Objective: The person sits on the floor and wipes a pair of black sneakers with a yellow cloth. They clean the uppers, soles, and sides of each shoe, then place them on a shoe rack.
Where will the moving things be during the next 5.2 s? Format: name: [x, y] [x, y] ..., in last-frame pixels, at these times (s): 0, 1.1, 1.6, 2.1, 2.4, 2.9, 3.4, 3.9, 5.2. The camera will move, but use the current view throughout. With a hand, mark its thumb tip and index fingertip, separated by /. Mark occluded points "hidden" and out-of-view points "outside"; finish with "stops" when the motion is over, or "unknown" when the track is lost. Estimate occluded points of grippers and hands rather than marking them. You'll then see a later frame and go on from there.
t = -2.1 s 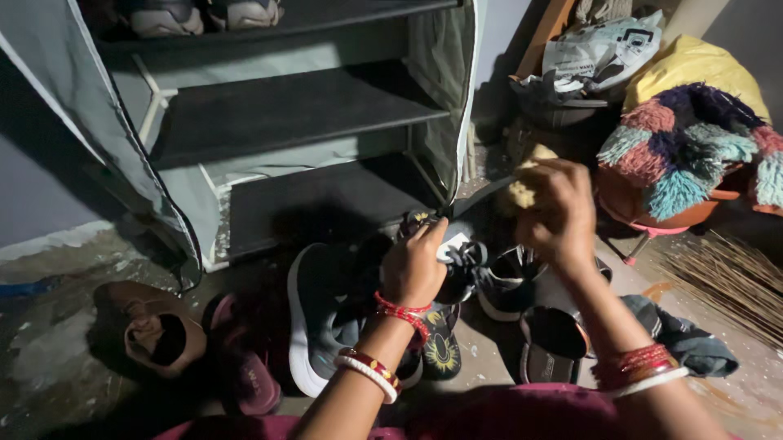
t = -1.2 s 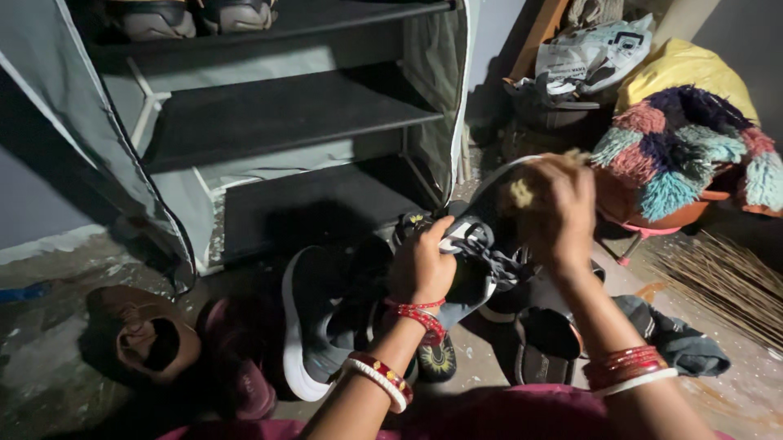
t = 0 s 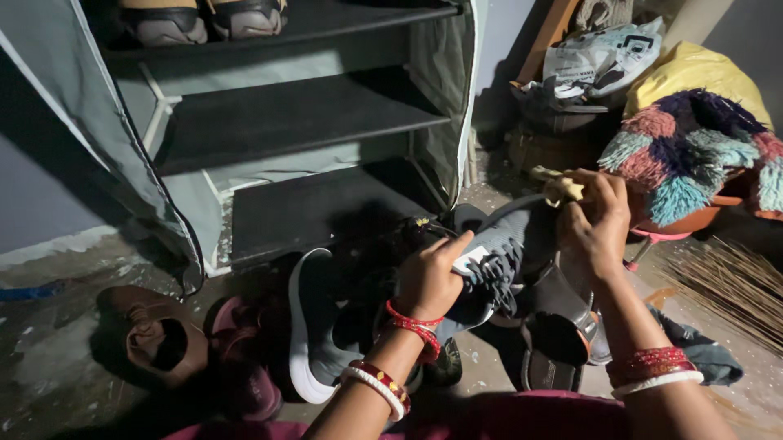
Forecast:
dark grey sneaker with white sole: [489, 263] [499, 266] [473, 270] [443, 257] [453, 276] [459, 279] [472, 269] [470, 273] [397, 110]
yellow cloth: [560, 188] [533, 207] [529, 208] [499, 256] [455, 227] [492, 248] [506, 240] [476, 227] [468, 200]
left hand: [452, 261]/[472, 231] [499, 231]/[483, 199] [478, 227]/[469, 229] [426, 215]/[426, 224] [440, 217]/[436, 217] [431, 216]/[429, 229] [445, 223]/[446, 244] [446, 224]/[441, 240] [436, 147]/[369, 83]
right hand: [570, 204]/[571, 173] [526, 226]/[544, 200] [552, 195]/[543, 176] [496, 260]/[490, 238] [480, 240]/[463, 224] [511, 247]/[498, 233] [509, 251]/[500, 219] [485, 244]/[481, 216] [454, 221]/[452, 175]

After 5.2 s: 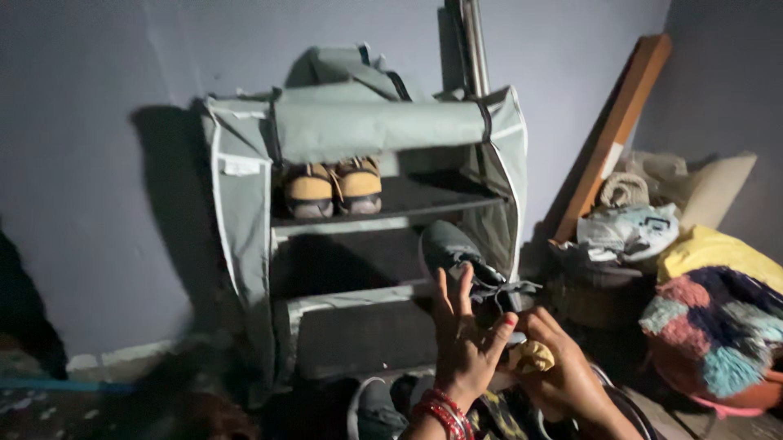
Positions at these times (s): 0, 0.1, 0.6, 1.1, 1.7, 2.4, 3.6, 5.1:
dark grey sneaker with white sole: [477, 281] [466, 273] [443, 283] [472, 250] [469, 188] stops
yellow cloth: [532, 357] [514, 340] [479, 341] [530, 306] [510, 220] [500, 195] [498, 198] [553, 248]
left hand: [516, 319]/[464, 267] [491, 302]/[444, 258] [429, 288]/[402, 259] [466, 259]/[433, 220] [476, 214]/[455, 180] [479, 218]/[459, 191] [497, 198]/[483, 176] [501, 232]/[547, 242]
right hand: [521, 375]/[517, 332] [505, 359]/[507, 305] [473, 360]/[473, 307] [522, 327]/[520, 268] [489, 218]/[495, 192] [484, 194]/[485, 167] [487, 194]/[493, 157] [532, 254]/[547, 231]

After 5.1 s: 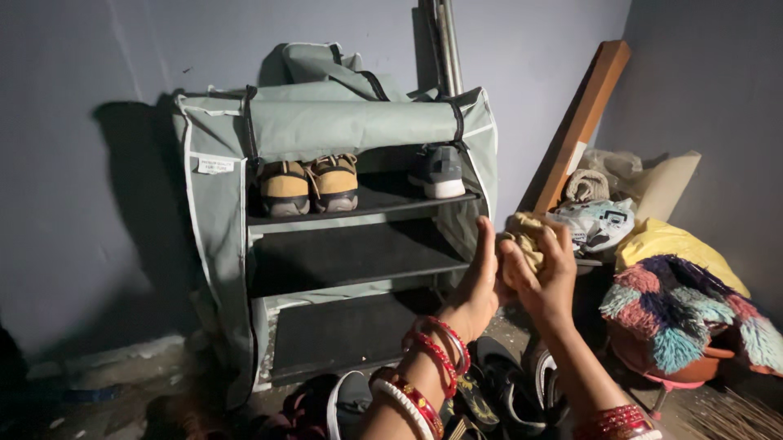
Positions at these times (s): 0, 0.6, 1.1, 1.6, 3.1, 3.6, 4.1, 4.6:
dark grey sneaker with white sole: [350, 409] [350, 409] [350, 409] [350, 409] [431, 402] [486, 401] [484, 397] [483, 405]
yellow cloth: [526, 238] [534, 322] [534, 367] [523, 387] hidden [538, 362] [542, 345] [542, 340]
left hand: [478, 224]/[520, 232] [506, 295]/[530, 323] [501, 354]/[504, 365] [498, 374]/[509, 387] [475, 414]/[445, 351] [466, 411]/[468, 390] [462, 408]/[483, 376] [469, 414]/[489, 389]
right hand: [507, 245]/[521, 222] [519, 325]/[525, 308] [518, 369]/[521, 363] [510, 390]/[518, 385] [476, 385]/[482, 375] [521, 355]/[531, 345] [543, 364]/[544, 335] [550, 366]/[548, 342]

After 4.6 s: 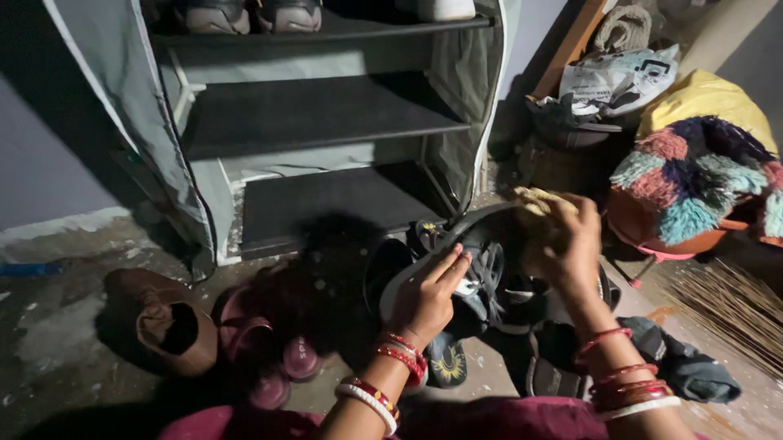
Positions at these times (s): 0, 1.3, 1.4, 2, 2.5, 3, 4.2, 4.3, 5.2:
dark grey sneaker with white sole: [465, 266] [452, 263] [453, 270] [477, 288] [458, 289] [455, 287] [464, 274] [470, 279] [468, 311]
yellow cloth: [538, 205] [484, 234] [485, 239] [530, 221] [522, 257] [520, 245] [502, 241] [515, 243] [457, 269]
left hand: [446, 279]/[471, 256] [425, 254]/[426, 233] [433, 254]/[431, 236] [498, 272]/[460, 284] [441, 243]/[432, 261] [432, 234]/[433, 243] [476, 263]/[447, 273] [470, 252]/[447, 265] [437, 250]/[428, 259]
right hand: [541, 233]/[544, 207] [459, 264]/[483, 228] [470, 274]/[496, 225] [525, 224]/[517, 219] [521, 234]/[527, 222] [502, 233]/[510, 226] [501, 239]/[512, 214] [520, 228]/[532, 208] [471, 266]/[459, 249]

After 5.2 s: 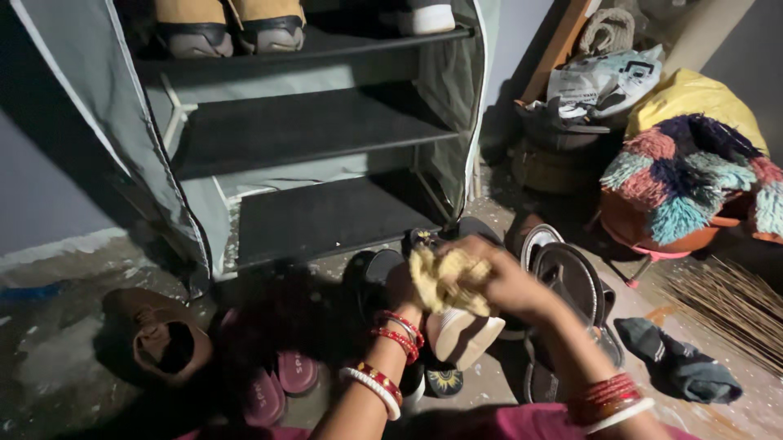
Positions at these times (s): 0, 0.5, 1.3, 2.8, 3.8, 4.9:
dark grey sneaker with white sole: [460, 320] [455, 316] [473, 309] [474, 308] [454, 302] [455, 294]
yellow cloth: [445, 279] [463, 267] [479, 242] [503, 248] [497, 284] [528, 246]
left hand: [428, 260]/[420, 270] [417, 264]/[421, 273] [448, 267]/[451, 261] [458, 256]/[447, 266] [428, 254]/[429, 276] [435, 345]/[436, 324]
right hand: [459, 275]/[447, 259] [468, 270]/[456, 253] [478, 241]/[482, 217] [496, 257]/[502, 234] [490, 284]/[489, 260] [521, 235]/[522, 232]

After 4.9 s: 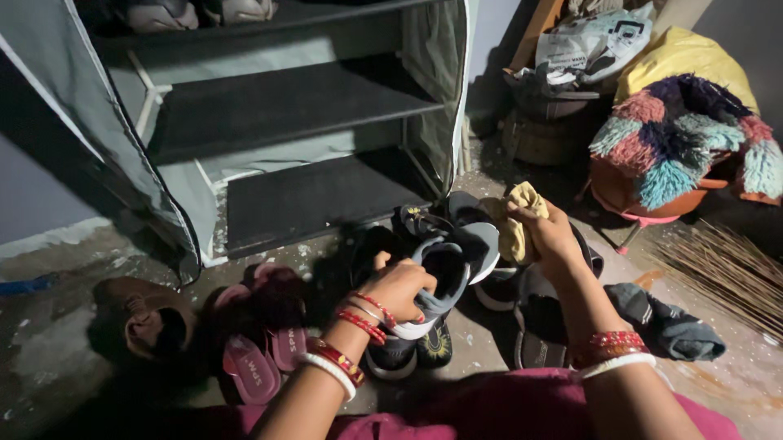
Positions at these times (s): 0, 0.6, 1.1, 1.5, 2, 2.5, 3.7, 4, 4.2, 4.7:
dark grey sneaker with white sole: [445, 271] [431, 282] [433, 262] [420, 281] [426, 278] [421, 278] [412, 276] [414, 267] [418, 274] [412, 269]
yellow cloth: [519, 220] [450, 238] [507, 222] [442, 241] [434, 244] [425, 245] [438, 243] [415, 241] [435, 249] [414, 233]
left hand: [426, 323]/[426, 302] [416, 267]/[417, 257] [421, 266]/[441, 248] [401, 285]/[408, 248] [405, 282]/[411, 255] [403, 285]/[407, 257] [421, 269]/[426, 209] [426, 256]/[400, 203] [416, 276]/[401, 204] [419, 273]/[400, 220]
right hand: [512, 209]/[513, 206] [448, 243]/[452, 231] [505, 222]/[511, 210] [452, 264]/[453, 237] [450, 267]/[441, 241] [441, 265]/[432, 248] [453, 221]/[440, 206] [408, 256]/[405, 219] [435, 244]/[424, 228] [413, 254]/[412, 243]

